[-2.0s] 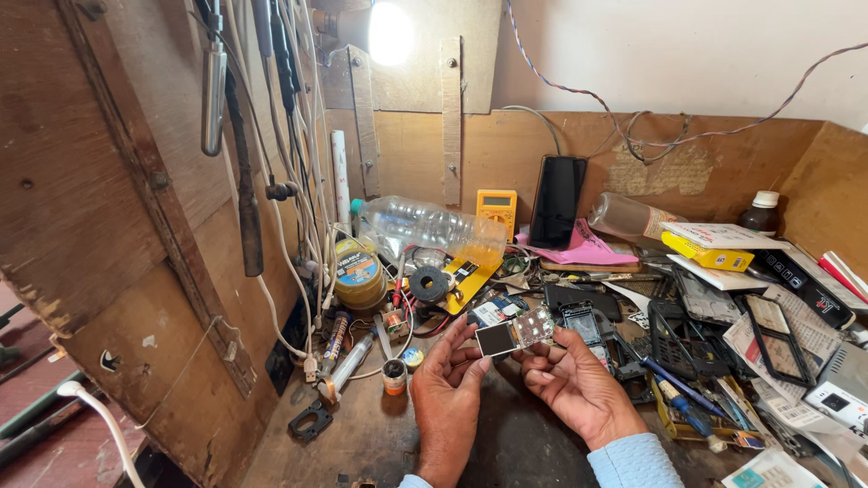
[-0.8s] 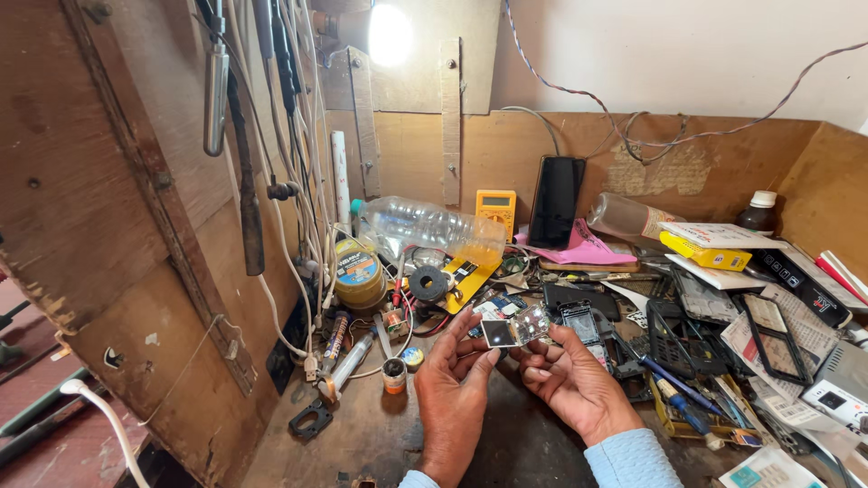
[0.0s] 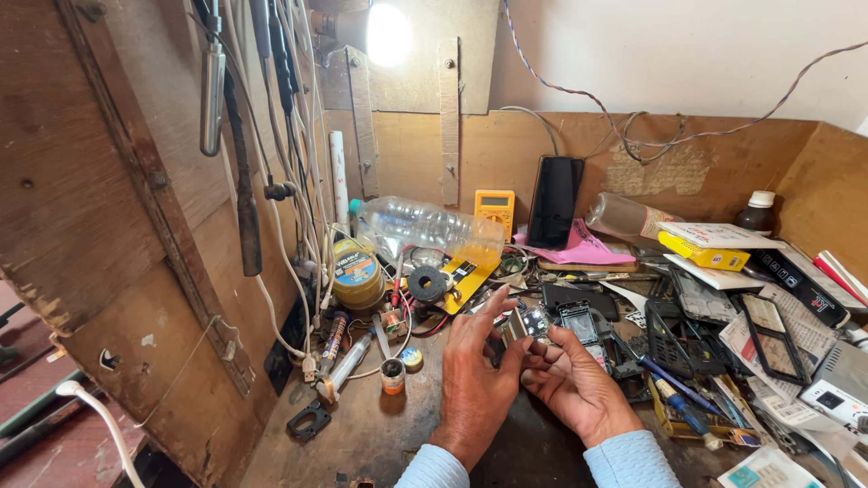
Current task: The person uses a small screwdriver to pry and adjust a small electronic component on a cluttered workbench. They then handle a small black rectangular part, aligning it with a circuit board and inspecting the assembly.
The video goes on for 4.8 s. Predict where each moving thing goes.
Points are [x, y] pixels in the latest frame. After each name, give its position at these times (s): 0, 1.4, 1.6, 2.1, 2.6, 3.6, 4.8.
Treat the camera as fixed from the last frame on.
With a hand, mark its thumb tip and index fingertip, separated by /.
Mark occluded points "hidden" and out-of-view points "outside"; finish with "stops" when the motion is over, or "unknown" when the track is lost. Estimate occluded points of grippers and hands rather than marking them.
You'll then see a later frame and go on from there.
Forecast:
phone circuit board with small black screen: [522, 325] [514, 332] [519, 333] [525, 326] [523, 327] [503, 354] [492, 369]
small white phone battery: hidden hidden hidden hidden hidden [552, 343] [544, 359]
left hand: [522, 346]/[505, 285] [494, 365]/[468, 311] [501, 363]/[478, 317] [526, 348]/[515, 302] [513, 352]/[512, 312] [489, 364]/[495, 319] [481, 364]/[461, 332]
right hand: [552, 329]/[529, 333] [552, 329]/[528, 332] [555, 326]/[531, 331] [557, 326]/[532, 335] [550, 329]/[526, 336] [564, 335]/[557, 334] [597, 348]/[599, 338]

